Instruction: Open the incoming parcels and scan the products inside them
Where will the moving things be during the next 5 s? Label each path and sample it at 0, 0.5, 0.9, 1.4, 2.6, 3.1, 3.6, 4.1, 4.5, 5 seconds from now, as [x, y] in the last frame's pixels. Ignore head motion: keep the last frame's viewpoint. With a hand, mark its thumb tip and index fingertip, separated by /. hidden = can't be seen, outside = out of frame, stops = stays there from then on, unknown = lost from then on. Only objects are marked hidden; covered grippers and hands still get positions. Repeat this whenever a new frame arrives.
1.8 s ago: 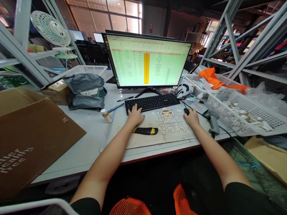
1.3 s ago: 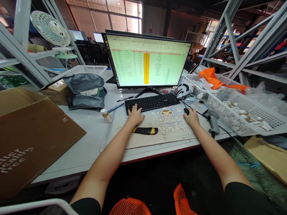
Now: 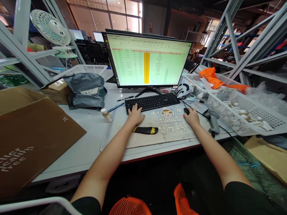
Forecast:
small bottle with white cap: [107, 116] [107, 116] [107, 116] [107, 116] [107, 116] [107, 116] [107, 116] [103, 115] [129, 106] [136, 110]
grey barcode scanner: [213, 122] [213, 122] [213, 122] [213, 122] [213, 122] [213, 122] [213, 122] [213, 122] [213, 122] [199, 124]
right hand: [185, 113]/[186, 109] [186, 113]/[186, 109] [185, 113]/[186, 108] [185, 114]/[185, 109] [185, 114]/[186, 109] [185, 114]/[186, 109] [186, 114]/[186, 109] [186, 114]/[186, 109] [191, 110]/[191, 107] unknown

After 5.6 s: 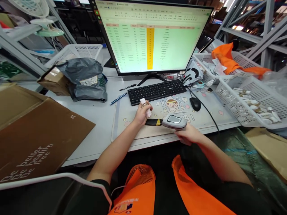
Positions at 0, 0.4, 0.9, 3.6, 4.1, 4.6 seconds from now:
small bottle with white cap: [146, 107] [146, 109] [164, 118] hidden hidden hidden
grey barcode scanner: [175, 123] [207, 115] [216, 110] stops
large brown cardboard box: [37, 134] [37, 134] [37, 134] hidden hidden [45, 136]
left hand: [151, 105]/[147, 103] [151, 104]/[146, 103] [167, 121]/[166, 114] unknown
right hand: [176, 133]/[177, 132] [200, 118]/[203, 118] [198, 112]/[199, 109] [164, 99]/[163, 91] stops

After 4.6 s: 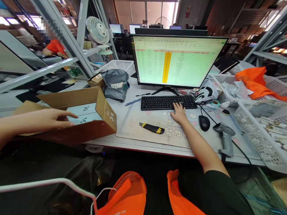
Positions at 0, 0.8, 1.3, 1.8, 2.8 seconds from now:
left hand: [76, 121]/[79, 117] [87, 122]/[88, 117] [97, 119]/[100, 115] [94, 123]/[93, 117] unknown

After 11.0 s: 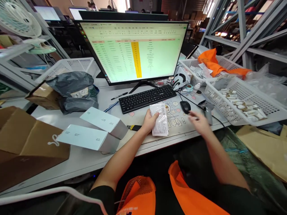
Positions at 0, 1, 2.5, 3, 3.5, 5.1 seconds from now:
grey barcode scanner: [208, 110] [208, 110] hidden [159, 162] [185, 136] [183, 140]
pale blue product box: [89, 140] [89, 140] hidden hidden [88, 178] [58, 162]
pale blue product box: [104, 122] [104, 122] [104, 122] [104, 122] [104, 122] [111, 112]
white plastic packet: [159, 119] [213, 70] hidden hidden hidden hidden
left hand: [161, 112]/[156, 109] [166, 120]/[167, 118] unknown
right hand: [181, 119]/[181, 113] [210, 68]/[204, 77] unknown

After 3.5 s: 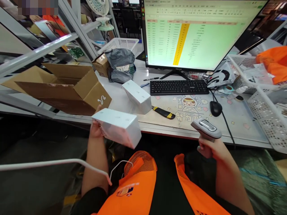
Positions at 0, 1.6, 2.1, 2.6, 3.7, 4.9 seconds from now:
grey barcode scanner: [207, 130] [204, 132] [226, 127] [247, 123] stops
pale blue product box: [118, 127] [110, 105] [110, 105] [110, 105] [110, 103] hidden
pale blue product box: [137, 97] [148, 85] [153, 104] [143, 104] [140, 106] [140, 106]
left hand: [98, 118]/[104, 105] [136, 92]/[134, 80] [144, 114]/[145, 112] [142, 113]/[142, 110] [116, 108]/[116, 101] unknown
right hand: [197, 139]/[195, 133] [192, 139]/[187, 131] [209, 132]/[207, 131] [244, 122]/[247, 125] [188, 95]/[190, 88] [183, 90]/[189, 87]

